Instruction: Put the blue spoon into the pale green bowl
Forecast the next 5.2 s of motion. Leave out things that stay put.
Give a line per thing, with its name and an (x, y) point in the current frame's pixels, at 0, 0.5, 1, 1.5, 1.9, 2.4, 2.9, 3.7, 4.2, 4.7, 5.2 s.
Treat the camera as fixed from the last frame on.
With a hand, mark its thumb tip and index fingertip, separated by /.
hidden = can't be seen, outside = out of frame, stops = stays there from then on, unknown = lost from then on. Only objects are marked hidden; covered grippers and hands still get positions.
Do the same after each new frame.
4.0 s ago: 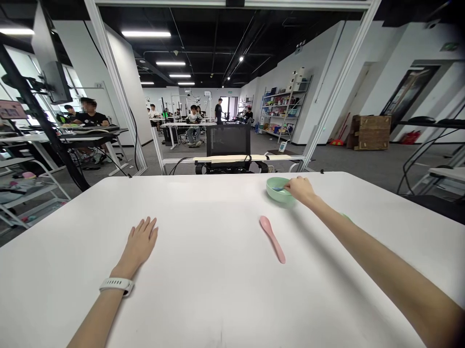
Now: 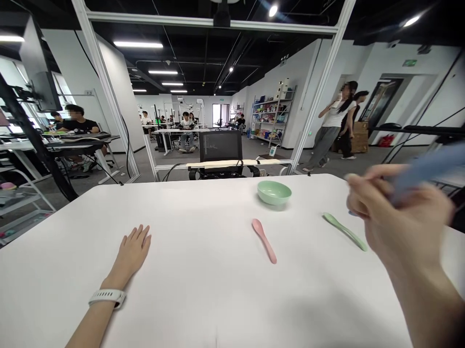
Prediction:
blue spoon: hidden (345, 222) (325, 220) (303, 228) (303, 230) (302, 230) (303, 230) (338, 225) stops
pale green spoon: (345, 231) (341, 231) (329, 233) (307, 241) (304, 235) stops

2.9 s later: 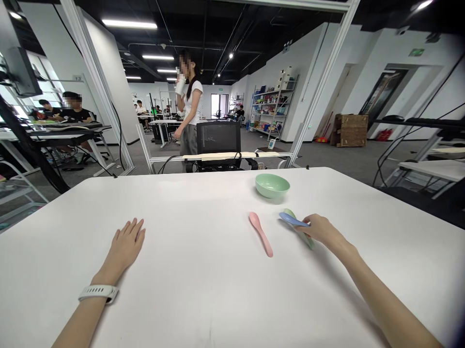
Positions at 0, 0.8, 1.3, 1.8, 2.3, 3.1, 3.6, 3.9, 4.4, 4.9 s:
blue spoon: (299, 223) (334, 218) (334, 219) (335, 219) (335, 219) (323, 211) (333, 218) (331, 222) stops
right hand: (296, 229)/(301, 231) (332, 216)/(335, 220) (331, 218)/(334, 222) (331, 218)/(335, 221) (331, 217)/(335, 219) (323, 207)/(315, 205) (333, 213)/(330, 217) (313, 209)/(306, 207) (301, 213)/(293, 210) (300, 213)/(293, 210)

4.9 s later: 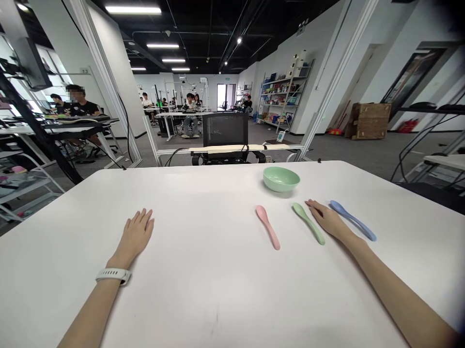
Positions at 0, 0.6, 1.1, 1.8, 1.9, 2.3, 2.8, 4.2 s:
blue spoon: (352, 219) (352, 219) (350, 217) (300, 174) (294, 174) (286, 181) (292, 183) (293, 173)
right hand: (309, 207)/(302, 205) (332, 202)/(328, 196) (351, 219)/(350, 220) (297, 172)/(302, 179) (291, 172)/(297, 179) (288, 175)/(290, 178) (320, 203)/(310, 201) (293, 175)/(295, 175)

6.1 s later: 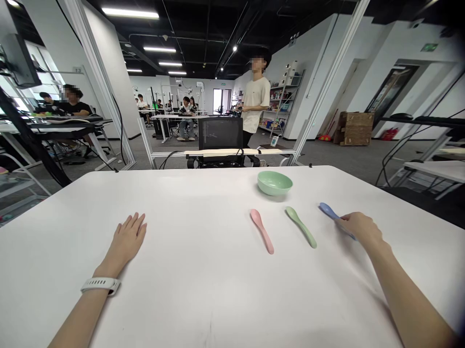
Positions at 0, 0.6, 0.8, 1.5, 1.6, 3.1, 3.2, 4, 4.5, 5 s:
pale green spoon: (302, 225) (302, 225) (302, 225) (302, 225) (302, 225) (282, 217) (291, 217) (298, 220) (273, 217) (262, 226)
pink spoon: (263, 230) (263, 230) (263, 230) (263, 230) (263, 230) (282, 235) (296, 235) (300, 233) (299, 231) (298, 228)
right hand: (338, 221)/(338, 222) (338, 218)/(339, 220) (339, 220)/(338, 221) (338, 219)/(337, 220) (338, 218)/(338, 220) (278, 221)/(280, 227) (286, 221)/(288, 226) (292, 225)/(301, 231) (273, 218)/(275, 221) (258, 228)/(262, 231)

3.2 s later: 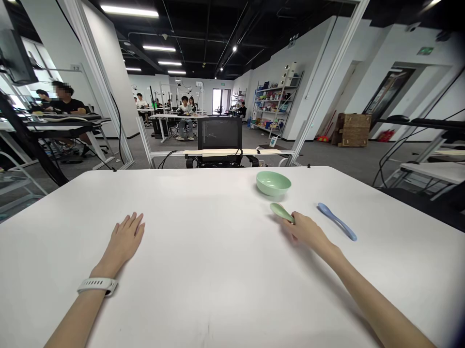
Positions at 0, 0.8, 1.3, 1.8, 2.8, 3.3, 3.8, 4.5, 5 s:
pale green spoon: (289, 217) (296, 221) (271, 217) (260, 226) (258, 227) stops
right hand: (285, 221)/(286, 226) (290, 225)/(298, 231) (271, 218)/(273, 221) (257, 228)/(260, 231) (259, 230)/(258, 229) (259, 229)/(258, 230) stops

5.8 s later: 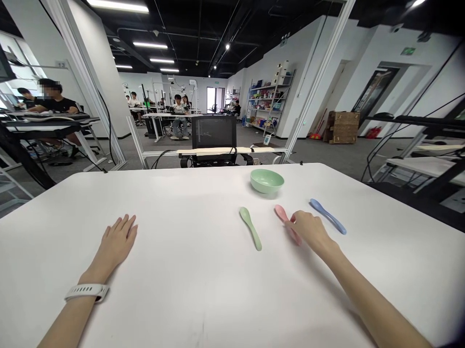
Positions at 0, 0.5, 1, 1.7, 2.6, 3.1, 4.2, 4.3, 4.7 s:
right hand: (287, 218)/(295, 235) (287, 216)/(296, 234) (289, 218)/(296, 234) (298, 205)/(293, 204) (286, 211)/(284, 207) stops

